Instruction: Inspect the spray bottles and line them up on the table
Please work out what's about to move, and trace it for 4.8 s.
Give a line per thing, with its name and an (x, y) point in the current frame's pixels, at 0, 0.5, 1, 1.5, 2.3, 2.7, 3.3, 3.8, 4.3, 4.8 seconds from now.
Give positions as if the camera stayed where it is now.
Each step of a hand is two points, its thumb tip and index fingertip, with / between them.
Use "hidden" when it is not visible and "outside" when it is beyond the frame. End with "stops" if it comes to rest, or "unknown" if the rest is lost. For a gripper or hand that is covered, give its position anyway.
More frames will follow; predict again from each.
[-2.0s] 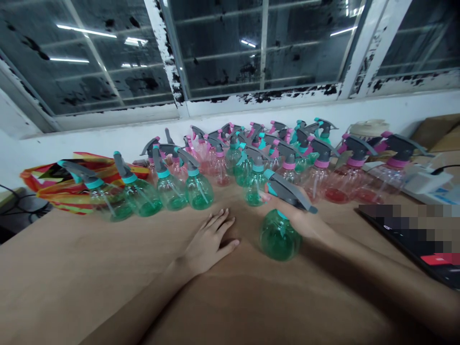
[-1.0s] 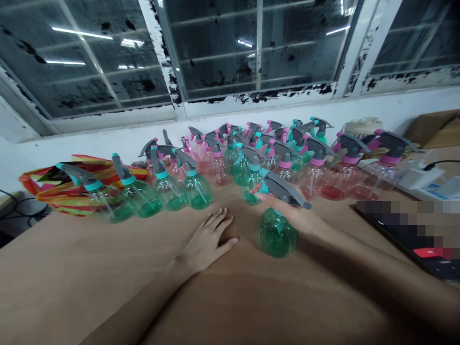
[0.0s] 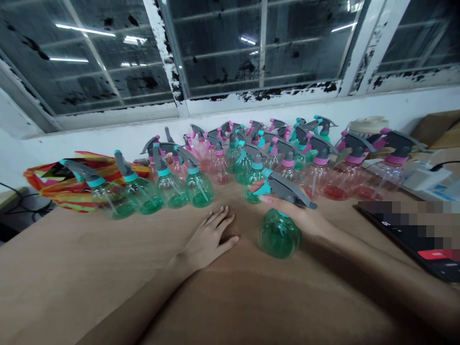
green spray bottle: (280, 221) (282, 222) (281, 221) (283, 221) (279, 219) (278, 222) (220, 185) (223, 182) stops
right hand: (263, 202)/(255, 184) (264, 201)/(264, 200) (264, 200)/(257, 183) (264, 199)/(259, 193) (266, 207)/(270, 182) (275, 222)/(279, 202) (212, 175)/(227, 176) (213, 171)/(223, 165) (222, 171)/(235, 158) (212, 177)/(228, 163)

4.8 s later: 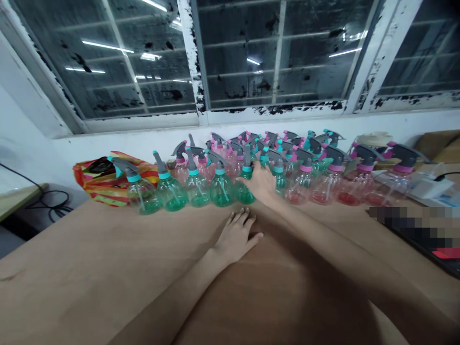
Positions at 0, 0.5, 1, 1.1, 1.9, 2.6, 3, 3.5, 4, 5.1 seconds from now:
green spray bottle: (276, 180) (276, 180) (276, 180) (274, 180) (310, 224) (306, 217) (308, 212) (301, 216) stops
right hand: (237, 176)/(250, 165) (242, 181)/(252, 164) (274, 174)/(289, 168) (269, 176)/(287, 168) (312, 221)/(312, 190) (297, 194)/(289, 186) (299, 189)/(290, 183) (295, 189)/(291, 191) (295, 192)/(286, 182) (301, 196)/(291, 193)

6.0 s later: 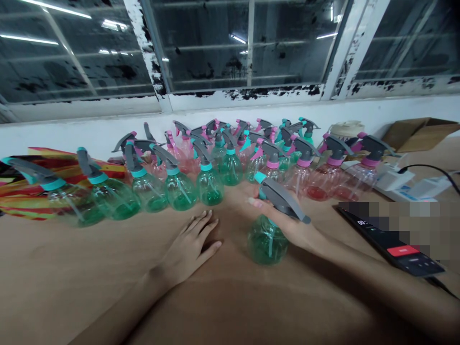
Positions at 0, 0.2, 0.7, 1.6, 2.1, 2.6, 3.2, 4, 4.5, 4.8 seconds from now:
green spray bottle: (270, 226) (270, 225) (268, 227) (268, 228) (269, 229) (269, 230) (270, 230) (246, 199) (238, 180) (238, 178)
right hand: (252, 203)/(253, 204) (254, 205)/(249, 190) (256, 206)/(251, 196) (254, 206)/(248, 194) (254, 204)/(250, 198) (255, 207)/(251, 201) (264, 223)/(270, 193) (245, 205)/(258, 193) (233, 181)/(248, 174) (241, 180)/(251, 166)

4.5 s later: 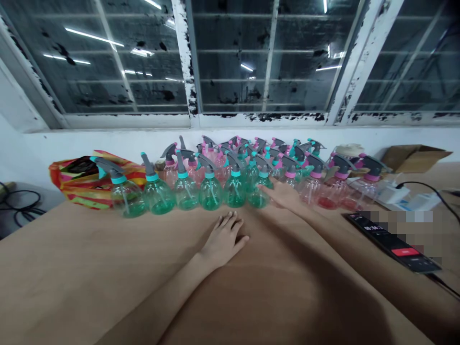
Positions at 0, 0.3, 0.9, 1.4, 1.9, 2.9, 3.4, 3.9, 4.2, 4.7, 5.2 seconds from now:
pink spray bottle: (288, 182) (288, 182) (285, 184) (295, 212) (300, 225) (289, 222) (290, 220) (291, 220) stops
left hand: (248, 238)/(243, 221) (247, 237)/(243, 221) (247, 236)/(242, 220) (246, 235)/(241, 219) (246, 235)/(242, 219) (258, 251)/(256, 230) stops
right hand: (258, 184)/(268, 180) (266, 184)/(271, 174) (283, 183)/(295, 179) (292, 215)/(310, 200) (286, 203)/(281, 194) (276, 200)/(276, 202) (277, 200)/(273, 197) (277, 200)/(272, 195) (279, 199)/(277, 198) (280, 200)/(274, 193) (278, 201)/(276, 198)

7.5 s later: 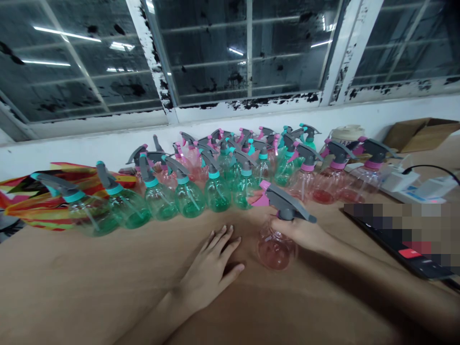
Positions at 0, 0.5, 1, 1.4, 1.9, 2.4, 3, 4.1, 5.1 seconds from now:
pink spray bottle: (280, 233) (280, 234) (278, 240) (281, 239) (275, 194) (272, 183) (275, 181) stops
pink spray bottle: (303, 179) (303, 179) (303, 179) (303, 179) (303, 179) (303, 179) (304, 180) (307, 265) (270, 242)
right hand: (267, 218)/(263, 214) (258, 215)/(263, 212) (263, 227)/(269, 220) (279, 235)/(287, 216) (273, 190)/(283, 181) (268, 180)/(277, 173) (302, 175)/(311, 170) (298, 255)/(300, 214) (258, 214)/(251, 210)

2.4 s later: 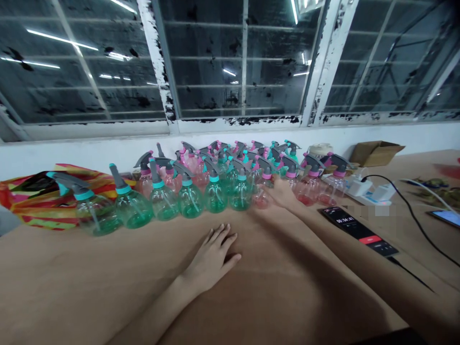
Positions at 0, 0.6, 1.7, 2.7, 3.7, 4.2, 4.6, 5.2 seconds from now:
pink spray bottle: (289, 182) (289, 184) (290, 235) (264, 222) (265, 218) stops
right hand: (260, 184)/(267, 179) (287, 181)/(295, 177) (285, 236)/(286, 207) (254, 207)/(248, 206) (252, 208)/(246, 200) (253, 207)/(253, 210) (254, 206)/(254, 209) (254, 206)/(252, 204)

